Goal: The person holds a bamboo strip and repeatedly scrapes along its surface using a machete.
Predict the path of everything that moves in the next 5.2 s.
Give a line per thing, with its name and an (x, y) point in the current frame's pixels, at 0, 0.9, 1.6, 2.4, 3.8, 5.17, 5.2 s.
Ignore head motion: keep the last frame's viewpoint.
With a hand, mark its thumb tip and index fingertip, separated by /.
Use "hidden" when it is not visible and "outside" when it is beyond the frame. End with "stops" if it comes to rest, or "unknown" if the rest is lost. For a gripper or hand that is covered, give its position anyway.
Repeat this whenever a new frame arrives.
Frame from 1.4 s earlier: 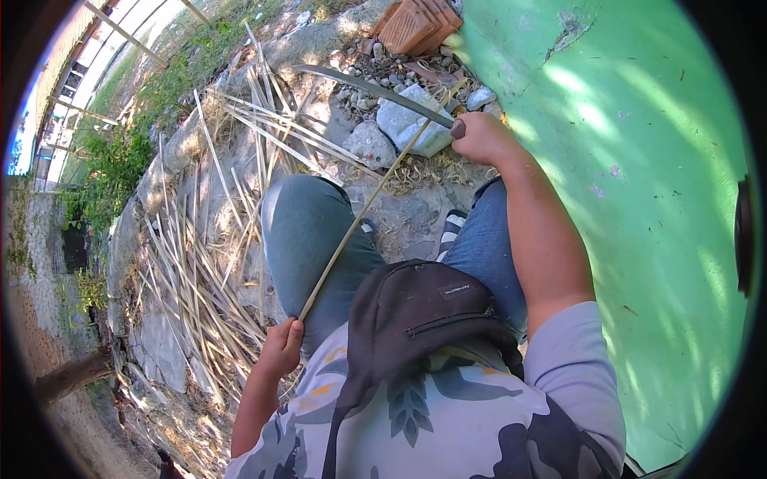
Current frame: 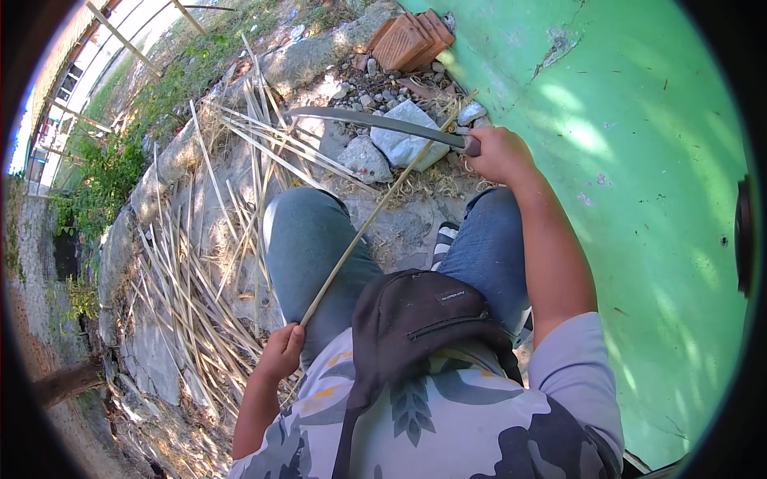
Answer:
machete with dark handle: (386, 123) (386, 129) (378, 141) (421, 84) (344, 169) (313, 189) (315, 180)
long thin bamboo strip: (379, 206) (375, 204) (375, 218) (377, 218) (377, 197) (353, 202) (350, 203)
right hand: (467, 158)/(471, 149) (468, 157)/(469, 155) (468, 158)/(465, 151) (487, 142)/(487, 136) (439, 194)/(446, 186) (399, 188)/(404, 187) (401, 186)/(406, 185)

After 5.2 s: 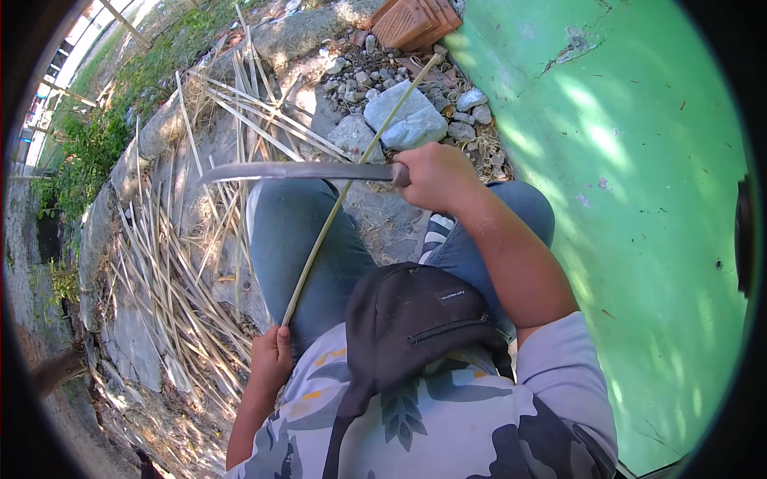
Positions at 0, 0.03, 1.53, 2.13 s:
machete with dark handle: (307, 170) (309, 161) (307, 170) (310, 151)

